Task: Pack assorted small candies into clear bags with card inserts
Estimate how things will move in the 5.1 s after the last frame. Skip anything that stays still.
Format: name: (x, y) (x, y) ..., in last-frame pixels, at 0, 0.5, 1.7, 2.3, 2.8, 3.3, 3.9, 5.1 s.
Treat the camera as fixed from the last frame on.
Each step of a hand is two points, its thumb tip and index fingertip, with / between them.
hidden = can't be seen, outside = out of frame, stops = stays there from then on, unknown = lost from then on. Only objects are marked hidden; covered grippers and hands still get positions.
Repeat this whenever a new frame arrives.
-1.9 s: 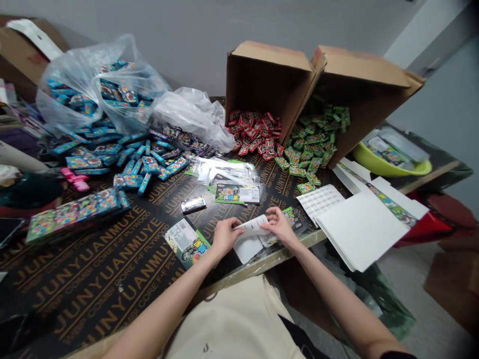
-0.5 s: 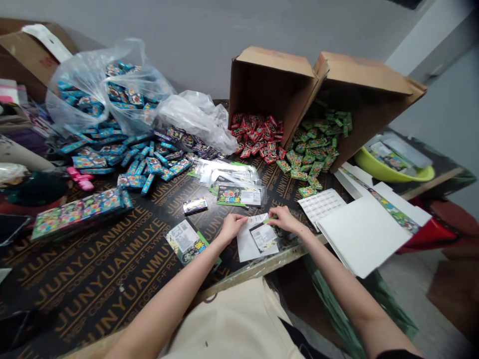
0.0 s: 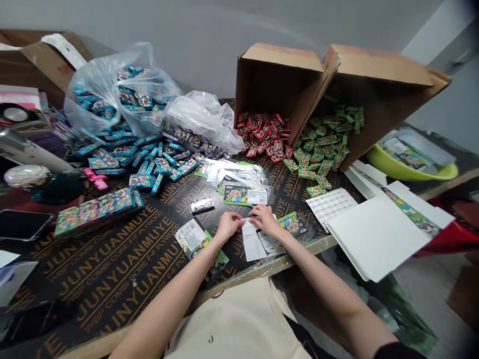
clear candy bag with card insert: (201, 246) (201, 246) (212, 260) (175, 259) (177, 256) (203, 259) (205, 260) (196, 263)
left hand: (245, 223)/(244, 222) (227, 221)/(226, 215) (208, 231)/(206, 232) (199, 280)/(210, 247) (201, 232)/(206, 223) (203, 224)/(201, 225) (210, 226)/(209, 224) (204, 228)/(208, 227)
right hand: (250, 219)/(248, 218) (263, 212)/(261, 212) (203, 230)/(206, 225) (245, 224)/(246, 224) (245, 224)/(245, 223) (247, 223)/(245, 221) (247, 224)/(244, 222) (233, 214)/(236, 215)

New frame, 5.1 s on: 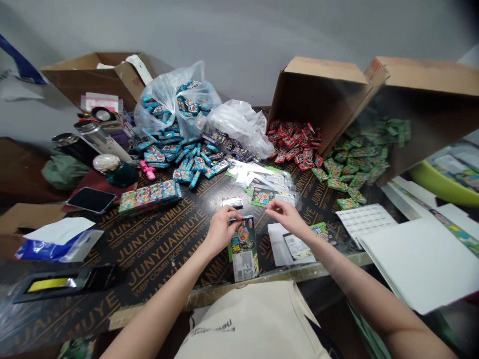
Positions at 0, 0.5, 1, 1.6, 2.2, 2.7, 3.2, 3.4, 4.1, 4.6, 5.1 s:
clear candy bag with card insert: (243, 248) (242, 251) (242, 251) (147, 196) stops
clear candy bag with card insert: (272, 198) (272, 198) (272, 198) (269, 199) (268, 181) (227, 239) (231, 242) (226, 241) (239, 233) (240, 248) (243, 246)
left hand: (240, 222)/(244, 222) (234, 229)/(237, 226) (242, 233)/(239, 225) (167, 199)/(169, 188) (219, 204)/(211, 188) (229, 227)/(245, 227) (239, 235)/(244, 225) (230, 224)/(236, 223) (238, 246)/(240, 237) (229, 215)/(235, 214) (239, 219)/(236, 218)
right hand: (267, 213)/(268, 215) (236, 221)/(242, 222) (240, 214)/(243, 206) (274, 207)/(269, 189) (270, 174)/(272, 178) (234, 221)/(241, 196) (242, 235)/(231, 205) (240, 213)/(247, 185) (246, 221)/(241, 214) (252, 212)/(246, 212) (254, 214)/(249, 214)

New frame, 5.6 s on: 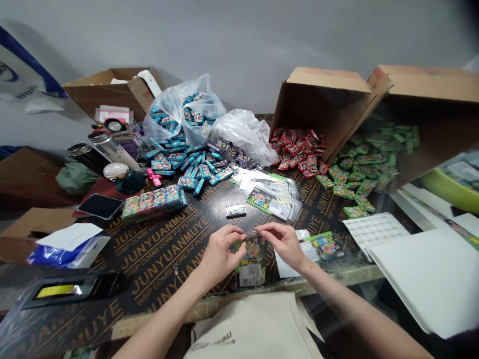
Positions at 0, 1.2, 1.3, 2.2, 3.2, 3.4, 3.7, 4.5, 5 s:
clear candy bag with card insert: (251, 261) (188, 264) (181, 263) (170, 269) (197, 250) (199, 254) (194, 256) (216, 246) (228, 235)
blue candy pack: hidden (197, 189) (198, 189) (219, 232) hidden hidden hidden hidden hidden
dark purple candy pack: (236, 210) (236, 210) (236, 210) (236, 210) (236, 210) (234, 210) (233, 235) (245, 235) hidden
left hand: (244, 242)/(248, 242) (182, 235)/(184, 232) (201, 232)/(202, 228) (219, 233)/(225, 239) (215, 259)/(209, 222) (224, 252)/(217, 223) (227, 225)/(221, 214) (224, 257)/(220, 218) (236, 244)/(235, 213)
right hand: (261, 235)/(257, 232) (209, 198)/(207, 188) (201, 200)/(198, 187) (224, 248)/(217, 216) (229, 240)/(226, 218) (237, 217)/(233, 201) (230, 257)/(226, 222) (245, 258)/(240, 219) (273, 192)/(284, 174)

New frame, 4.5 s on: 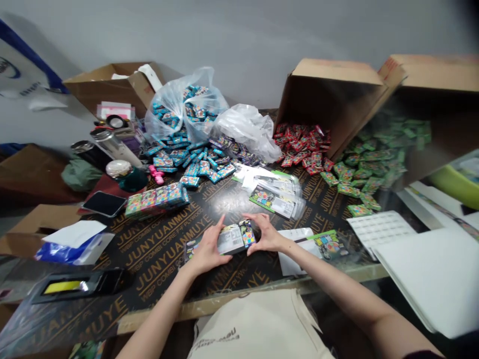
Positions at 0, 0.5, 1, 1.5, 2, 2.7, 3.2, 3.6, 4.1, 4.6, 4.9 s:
clear candy bag with card insert: (219, 244) (231, 233) (230, 236) (229, 238) (225, 251) (225, 251) (228, 245) (232, 241) (228, 241) (224, 243) (224, 243)
red candy pack: hidden hidden (304, 166) (287, 196) (247, 242) (245, 240) (264, 228) (259, 233) (253, 233) hidden hidden
green candy pack: hidden hidden hidden hidden hidden hidden (367, 212) (367, 212) (368, 208) (278, 221) (243, 233)
left hand: (227, 255)/(222, 216) (239, 243)/(238, 211) unknown
right hand: (248, 257)/(243, 217) (277, 190)/(288, 171) (301, 172)/(305, 163) (284, 189)/(290, 169) (251, 263)/(250, 214) (257, 259)/(258, 239) (263, 245)/(262, 219) (261, 250)/(263, 212) (347, 203)/(369, 196) (268, 237)/(269, 203) (261, 244)/(260, 230)

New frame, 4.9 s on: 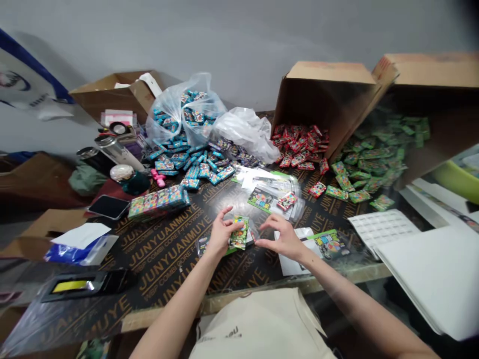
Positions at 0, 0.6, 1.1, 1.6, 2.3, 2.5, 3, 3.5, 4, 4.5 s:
clear candy bag with card insert: (223, 243) (223, 243) (225, 240) (229, 243) (244, 253) (246, 257) (247, 258) (249, 257) stops
green candy pack: (239, 232) (258, 238) (265, 223) (257, 237) hidden hidden hidden hidden hidden hidden
left hand: (244, 224)/(233, 209) (255, 237)/(250, 226) (246, 245)/(237, 216) (233, 258)/(234, 218) (234, 228)/(233, 220) (232, 226)/(235, 224) (241, 226)/(239, 223) (244, 231)/(246, 232) (244, 229)/(251, 227) (244, 229)/(250, 228)
right hand: (258, 244)/(258, 231) (258, 219)/(260, 204) (264, 237)/(263, 213) (262, 253)/(255, 223) (250, 213)/(253, 205) (251, 218)/(255, 207) (255, 221)/(253, 222) (262, 227)/(257, 225) (292, 234)/(289, 230) (292, 233)/(292, 234)

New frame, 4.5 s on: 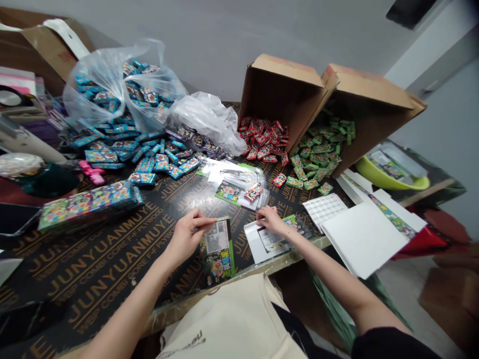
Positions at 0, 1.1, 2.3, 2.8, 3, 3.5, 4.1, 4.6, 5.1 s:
clear candy bag with card insert: (218, 251) (211, 259) (193, 239) (211, 254) (209, 255) (205, 259) (205, 260) (193, 259) (117, 247)
left hand: (211, 225)/(218, 222) (211, 228)/(208, 231) (204, 223)/(209, 211) (204, 226)/(204, 221) (203, 226)/(206, 223) (203, 230)/(208, 227) (202, 231)/(200, 232) (190, 245)/(190, 233) (161, 252)/(156, 235)
right hand: (259, 222)/(259, 223) (209, 224)/(216, 221) (262, 222)/(264, 222) (266, 223)/(263, 224) (249, 222)/(249, 207) (220, 219)/(215, 207) (199, 224)/(206, 223) (214, 205)/(217, 198) (231, 216)/(230, 214)

